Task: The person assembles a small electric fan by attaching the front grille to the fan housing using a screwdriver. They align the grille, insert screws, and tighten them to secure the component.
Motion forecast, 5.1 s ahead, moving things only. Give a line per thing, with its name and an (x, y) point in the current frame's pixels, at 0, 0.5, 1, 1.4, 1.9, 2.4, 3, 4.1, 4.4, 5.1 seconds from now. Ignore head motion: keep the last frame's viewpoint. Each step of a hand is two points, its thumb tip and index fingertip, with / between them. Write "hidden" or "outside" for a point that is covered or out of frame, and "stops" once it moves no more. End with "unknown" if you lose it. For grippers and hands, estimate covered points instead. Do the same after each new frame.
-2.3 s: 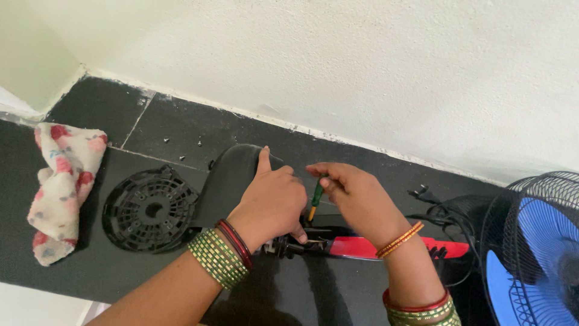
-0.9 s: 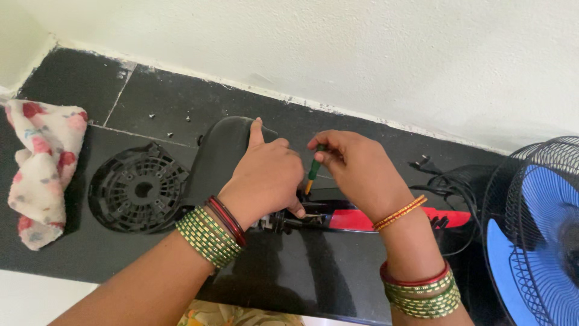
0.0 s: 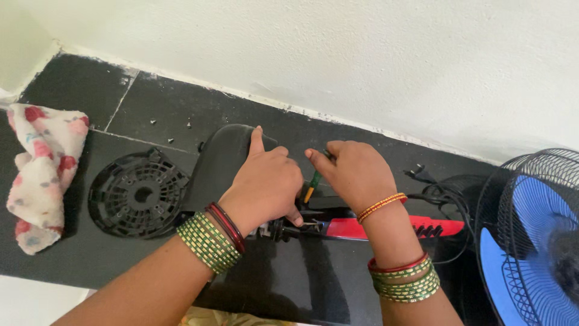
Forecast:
green and yellow screwdriver: (314, 180) (313, 180) (311, 182) (311, 182) (311, 185) (374, 172) (409, 170) outside outside outside
left hand: (294, 226)/(284, 200) (295, 226)/(284, 199) (295, 230)/(284, 203) (295, 231)/(283, 204) (296, 232)/(285, 208) (333, 205)/(317, 187) (360, 189)/(332, 168) outside outside outside
right hand: (308, 152)/(337, 169) (312, 162)/(298, 146) (308, 164)/(313, 166) (298, 163)/(326, 169) (303, 159)/(327, 179) (377, 133)/(401, 173) (471, 124)/(433, 194) outside outside outside

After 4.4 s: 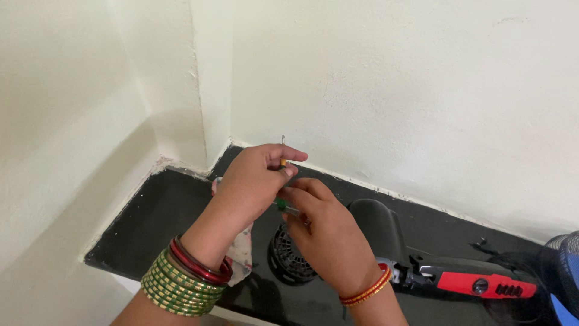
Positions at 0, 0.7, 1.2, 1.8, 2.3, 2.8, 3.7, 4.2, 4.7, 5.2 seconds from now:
green and yellow screwdriver: (282, 177) (272, 195) (275, 220) (290, 233) (287, 230) hidden hidden (258, 225) stops
round black plastic grille cover: (289, 254) (289, 254) (289, 254) (289, 254) (289, 254) (302, 219) (350, 202) (418, 209) (433, 234) (440, 244)
black and red fan body with motor housing: (418, 273) (418, 273) (418, 273) (418, 273) (418, 273) (418, 273) (418, 273) (418, 273) (408, 275) (395, 272)
left hand: (293, 169)/(304, 159) (276, 190)/(285, 178) (281, 216)/(285, 210) (288, 231)/(288, 222) (292, 221)/(286, 219) (293, 205)/(284, 201) (339, 199)/(331, 175) (397, 201)/(386, 178) (395, 258)/(383, 228) (371, 282)/(389, 228)
right hand: (287, 217)/(278, 194) (289, 212)/(276, 206) (289, 232)/(283, 228) (296, 248)/(292, 240) (296, 261)/(294, 232) (304, 236)/(299, 226) (351, 205)/(361, 178) (442, 211)/(451, 181) (457, 233)/(467, 208) (453, 241)/(467, 218)

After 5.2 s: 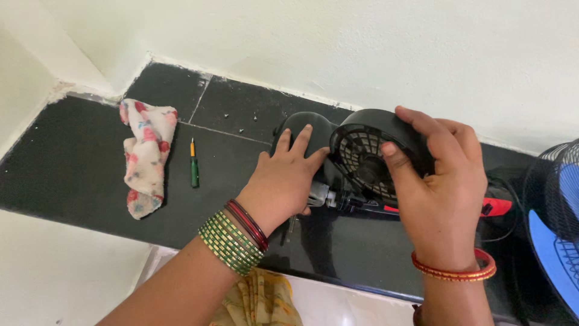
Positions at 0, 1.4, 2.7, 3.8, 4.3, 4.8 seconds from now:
round black plastic grille cover: (380, 158) (419, 66) (377, 50) (344, 74) (344, 78) (346, 79)
black and red fan body with motor housing: (348, 199) (373, 168) (385, 156) (384, 155) (384, 154) (389, 147)
left hand: (303, 210)/(327, 146) (334, 150)/(337, 112) (348, 81)/(345, 83) (333, 57)/(342, 63) (329, 35)/(339, 65) (340, 22)/(346, 62)
right hand: (385, 146)/(403, 111) (447, 53)/(484, 28) (424, 27)/(414, 21) (360, 45)/(344, 45) (366, 47)/(347, 48) (364, 49)/(348, 53)

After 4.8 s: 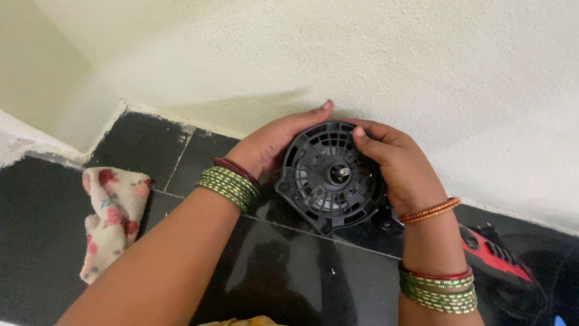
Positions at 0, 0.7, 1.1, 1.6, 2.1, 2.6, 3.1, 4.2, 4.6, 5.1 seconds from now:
round black plastic grille cover: (333, 176) (331, 172) (329, 179) (335, 167) (336, 157) (335, 157) (329, 162) (326, 161) (326, 162) (327, 166)
black and red fan body with motor housing: (391, 224) (379, 223) (391, 225) (428, 227) (441, 231) (434, 228) (446, 234) (398, 216) (391, 215) (433, 223)
left hand: (327, 104)/(338, 136) (345, 128)/(338, 130) (339, 132)/(339, 138) (328, 126)/(328, 130) (313, 116)/(312, 122) (306, 134)/(305, 112) (326, 122)/(318, 118) (300, 104)/(309, 111) (312, 109)/(305, 115) (312, 120)/(291, 125)
right hand: (356, 131)/(340, 129) (357, 125)/(355, 121) (357, 150)/(373, 135) (364, 156)/(377, 156) (359, 165)/(376, 146) (308, 208)/(364, 117) (311, 218)/(340, 116) (362, 157)/(365, 131) (364, 140)/(355, 130) (360, 127)/(353, 128)

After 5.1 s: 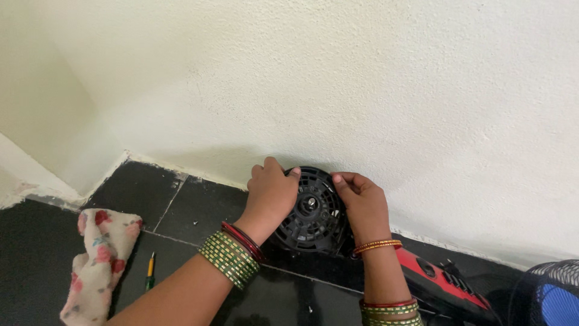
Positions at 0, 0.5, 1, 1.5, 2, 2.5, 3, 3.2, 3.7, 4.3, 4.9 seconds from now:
black and red fan body with motor housing: (400, 263) (394, 262) (391, 262) (392, 267) (397, 267) (393, 258) (396, 263) (397, 264) (370, 253) (371, 253) (367, 251)
left hand: (297, 170)/(279, 173) (291, 171)/(287, 172) (293, 176)/(287, 179) (295, 179)/(283, 179) (309, 176)/(298, 176) (311, 172)/(299, 173) (309, 172)/(299, 174) (308, 170)/(296, 174) (314, 174)/(298, 180) (314, 170)/(298, 179) (310, 170)/(295, 178)
right hand: (336, 177)/(332, 178) (332, 172)/(330, 174) (328, 172)/(330, 180) (325, 175)/(332, 191) (327, 176)/(339, 199) (328, 170)/(337, 191) (328, 171)/(336, 190) (323, 172)/(336, 192) (348, 182)/(341, 208) (339, 191)/(338, 195) (336, 186)/(337, 190)

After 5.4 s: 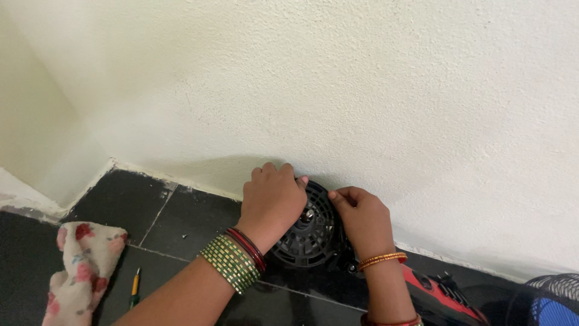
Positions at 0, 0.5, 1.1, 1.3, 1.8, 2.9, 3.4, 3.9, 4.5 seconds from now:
round black plastic grille cover: (307, 223) (304, 222) (304, 223) (305, 223) (310, 212) (306, 225) (304, 224) (302, 228) (307, 235)
black and red fan body with motor housing: (357, 264) (353, 264) (355, 268) (358, 267) (354, 257) (358, 265) (351, 264) (379, 271) (383, 274)
left hand: (305, 179)/(286, 186) (306, 177)/(290, 181) (315, 185)/(292, 185) (314, 184)/(293, 184) (319, 176)/(297, 177) (316, 183)/(301, 187) (314, 183)/(301, 187) (316, 190)/(301, 191) (318, 194)/(303, 196)
right hand: (332, 195)/(337, 198) (333, 192)/(333, 196) (329, 198)/(326, 193) (331, 198)/(327, 194) (337, 190)/(337, 189) (331, 201)/(328, 201) (331, 199)/(324, 194) stops

